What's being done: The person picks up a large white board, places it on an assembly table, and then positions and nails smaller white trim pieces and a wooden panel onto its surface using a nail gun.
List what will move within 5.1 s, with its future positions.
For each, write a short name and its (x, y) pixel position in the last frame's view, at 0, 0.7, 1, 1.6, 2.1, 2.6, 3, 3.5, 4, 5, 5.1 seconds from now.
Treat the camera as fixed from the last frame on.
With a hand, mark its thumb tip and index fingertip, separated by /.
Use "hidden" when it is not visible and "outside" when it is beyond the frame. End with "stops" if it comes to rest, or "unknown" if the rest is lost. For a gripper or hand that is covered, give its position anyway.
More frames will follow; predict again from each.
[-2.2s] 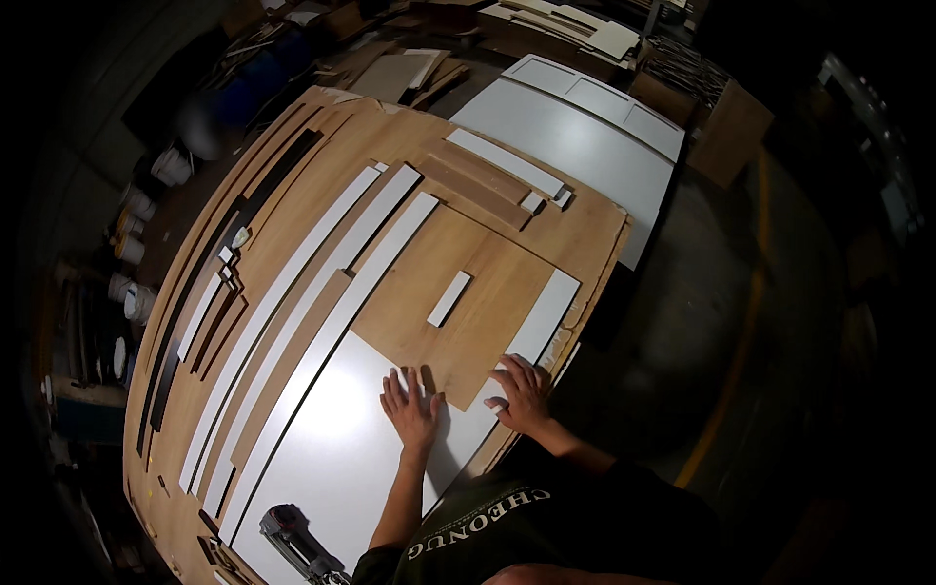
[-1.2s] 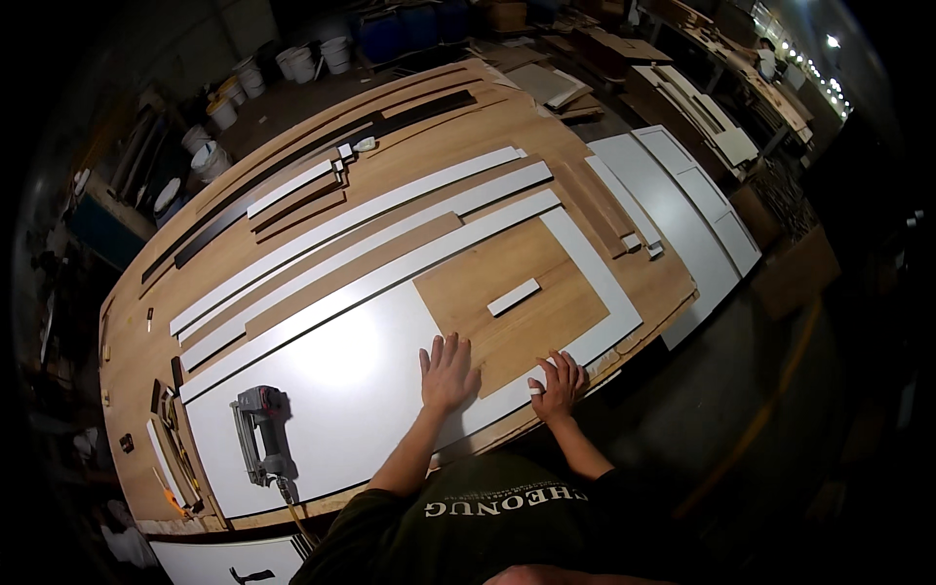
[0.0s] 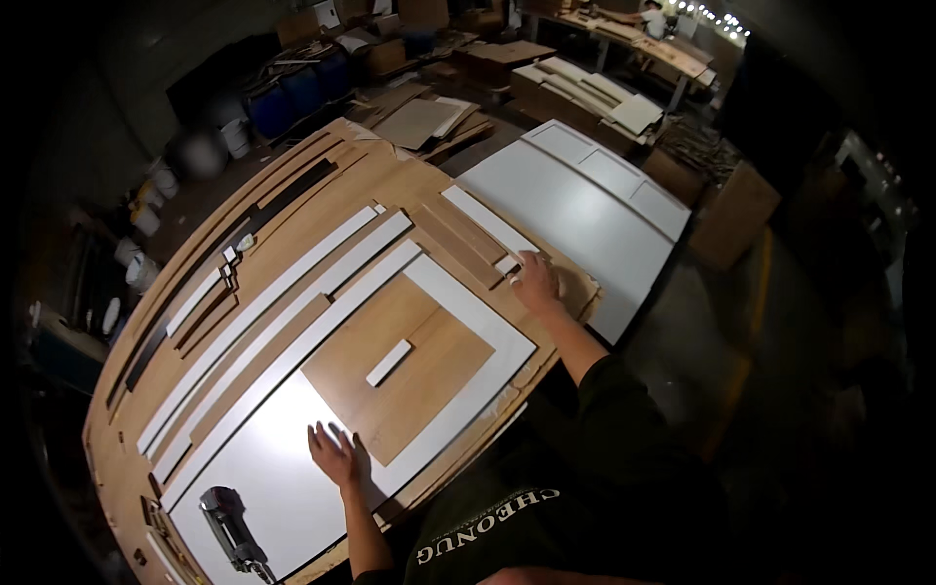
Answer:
white trim strip: (491, 224) (469, 288) (463, 297) stops
left hand: (342, 435)/(318, 424) (478, 330)/(454, 313) (490, 328)/(463, 310) (468, 304)/(445, 291) (464, 301)/(442, 289) (461, 295)/(436, 286) stops
right hand: (513, 277)/(522, 253) (516, 344)/(515, 312) (507, 332)/(504, 310) (482, 317)/(472, 305) (488, 323)/(473, 308) (480, 320)/(474, 309) stops

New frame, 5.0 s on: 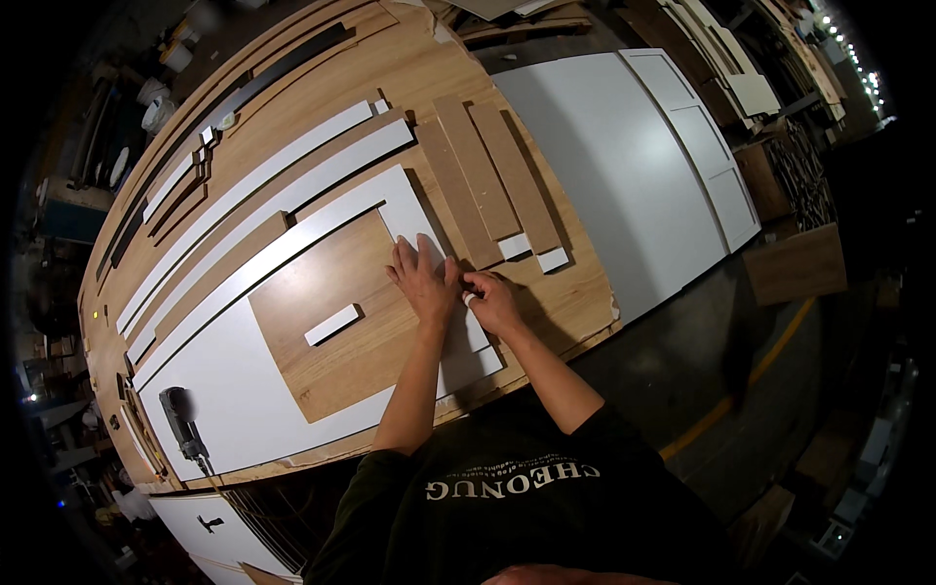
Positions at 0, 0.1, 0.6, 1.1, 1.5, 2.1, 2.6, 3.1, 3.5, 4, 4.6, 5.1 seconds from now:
white trim strip: (436, 269) (436, 270) (436, 270) (421, 274) (415, 269) (416, 268) (420, 266) (427, 272) (428, 274) (428, 273) (436, 272) (471, 256)
left hand: (448, 260)/(421, 235) (448, 261)/(420, 236) (448, 263)/(422, 237) (407, 284)/(387, 266) (406, 288)/(388, 272) (415, 289)/(387, 263) (417, 284)/(388, 252) (421, 280)/(393, 248) (426, 330)/(409, 305) (434, 341)/(424, 313) (435, 343)/(423, 318) (216, 416)/(205, 412)
right hand: (464, 294)/(465, 275) (464, 295)/(464, 276) (462, 296)/(462, 278) (451, 297)/(447, 275) (447, 298)/(446, 277) (448, 295)/(446, 277) (451, 287)/(448, 272) (448, 284)/(451, 279) (450, 286)/(454, 283) (451, 287)/(455, 290) (460, 286)/(466, 285) (493, 275)/(495, 275)

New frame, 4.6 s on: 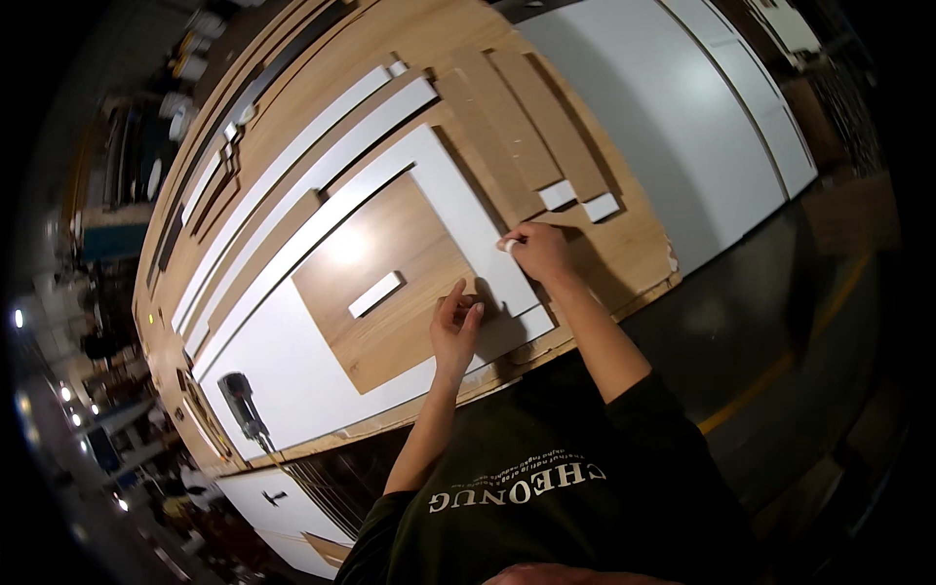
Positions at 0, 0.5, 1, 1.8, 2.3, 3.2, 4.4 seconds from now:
grey pneumatic nail gun: (243, 407) (243, 407) (249, 393) (355, 211) (368, 188) (369, 192) (399, 240)
left hand: (479, 307)/(465, 281) (272, 397)/(262, 395) (252, 390)/(240, 388) (358, 222)/(358, 218) (373, 197)/(369, 194) (378, 201)/(373, 201) (405, 255)/(396, 252)
right hand: (502, 244)/(509, 242) (537, 230)/(539, 229) (534, 230)/(542, 229) (509, 247)/(512, 241) (498, 254)/(506, 251) (501, 250)/(505, 249) (499, 249)/(506, 243)

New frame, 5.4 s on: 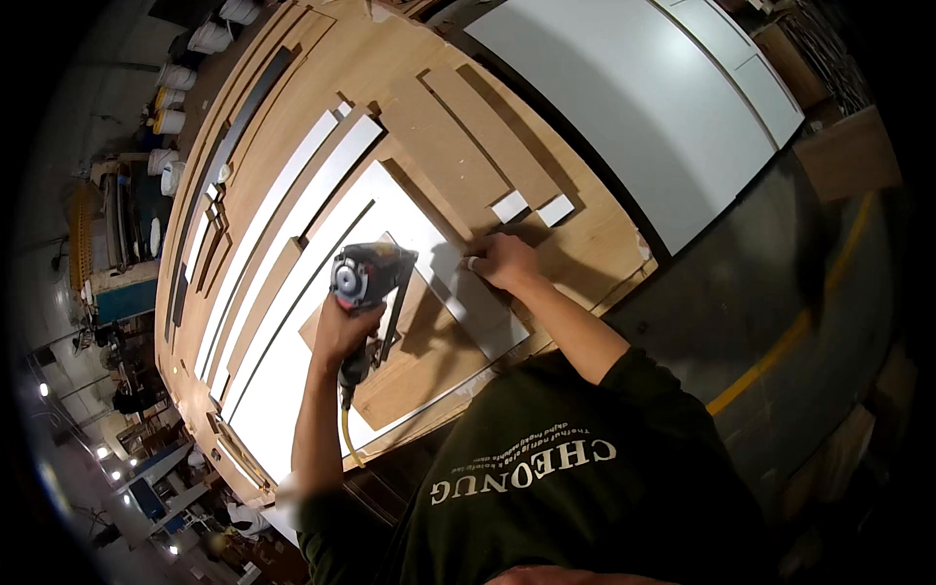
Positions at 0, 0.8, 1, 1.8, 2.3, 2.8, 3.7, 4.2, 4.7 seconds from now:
grey pneumatic nail gun: (370, 292) (404, 321) (403, 321) (442, 361) (404, 451) (394, 504) (282, 449) stops
left hand: (383, 307)/(375, 302) (410, 336)/(404, 329) (410, 339)/(405, 331) (447, 380)/(432, 364) (430, 457)/(416, 447) (419, 503)/(407, 497) (303, 442)/(287, 438) (214, 299)/(197, 292) (223, 267)/(201, 254)
right hand: (465, 266)/(474, 256) (464, 266)/(471, 257) (463, 266)/(471, 258) (463, 264)/(472, 256) (426, 343)/(414, 321) (387, 306)/(375, 300) (381, 312)/(368, 298) (356, 309)/(349, 284) (378, 305)/(369, 284)

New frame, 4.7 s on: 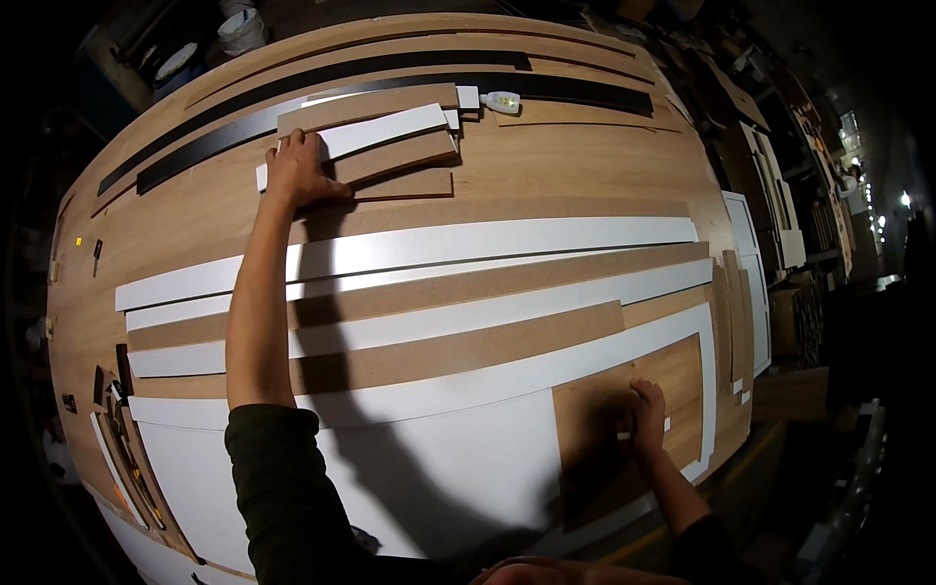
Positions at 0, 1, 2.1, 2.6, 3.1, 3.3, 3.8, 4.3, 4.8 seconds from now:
grey pneumatic nail gun: (364, 541) (364, 541) (364, 541) (364, 541) (364, 541) (364, 541) (364, 541) (364, 541) (317, 521)
white trim strip: hidden (367, 385) (520, 480) (534, 465) (534, 471) (536, 474) (537, 475) (556, 466) (556, 466)
white trim strip: (355, 139) (249, 388) (365, 510) stops
left hand: (340, 195)/(315, 140) (283, 415)/(262, 381) (530, 502)/(519, 489) (547, 482)/(539, 464) (544, 477)/(538, 456) (554, 478)/(543, 457) (551, 477)/(543, 454) (508, 501)/(482, 485) (347, 535)/(303, 515)
right hand: (620, 418)/(629, 396) (614, 409)/(620, 391) (602, 400)/(608, 387) (600, 406)/(605, 393) (550, 539)/(559, 522) (540, 543)/(551, 522) (536, 543)/(539, 527) (552, 523)/(560, 504) (550, 530)/(555, 508)

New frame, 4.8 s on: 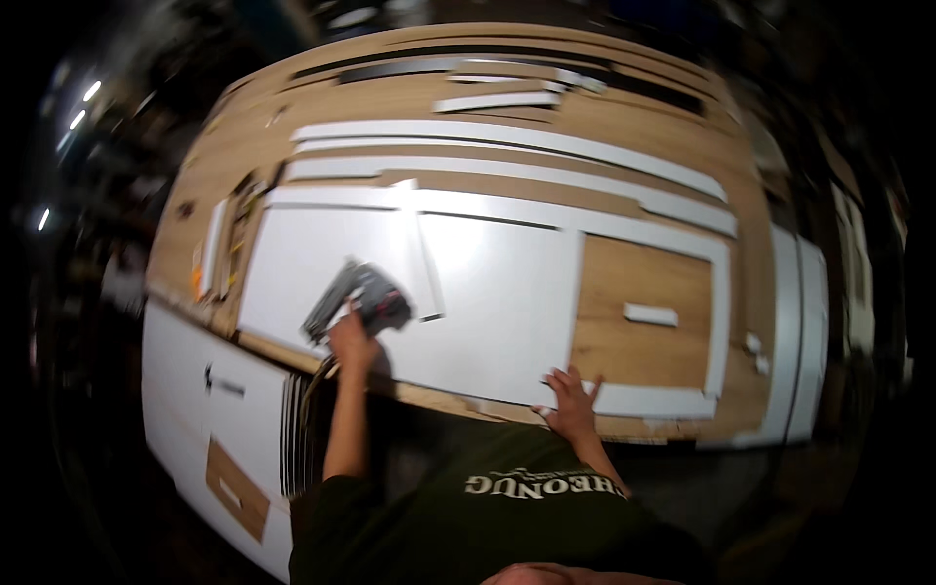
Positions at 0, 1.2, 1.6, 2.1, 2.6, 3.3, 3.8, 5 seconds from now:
grey pneumatic nail gun: (358, 304) (557, 219) (559, 216) (558, 217) (544, 214) (540, 219) (536, 221) (562, 213)
left hand: (370, 338)/(349, 301) (542, 229)/(536, 227) (548, 226)/(538, 225) (545, 229)/(537, 227) (532, 226)/(526, 223) (527, 230)/(521, 228) (523, 232)/(519, 229) (549, 224)/(542, 222)
right hand: (536, 409)/(548, 379) (512, 416)/(522, 388) stops

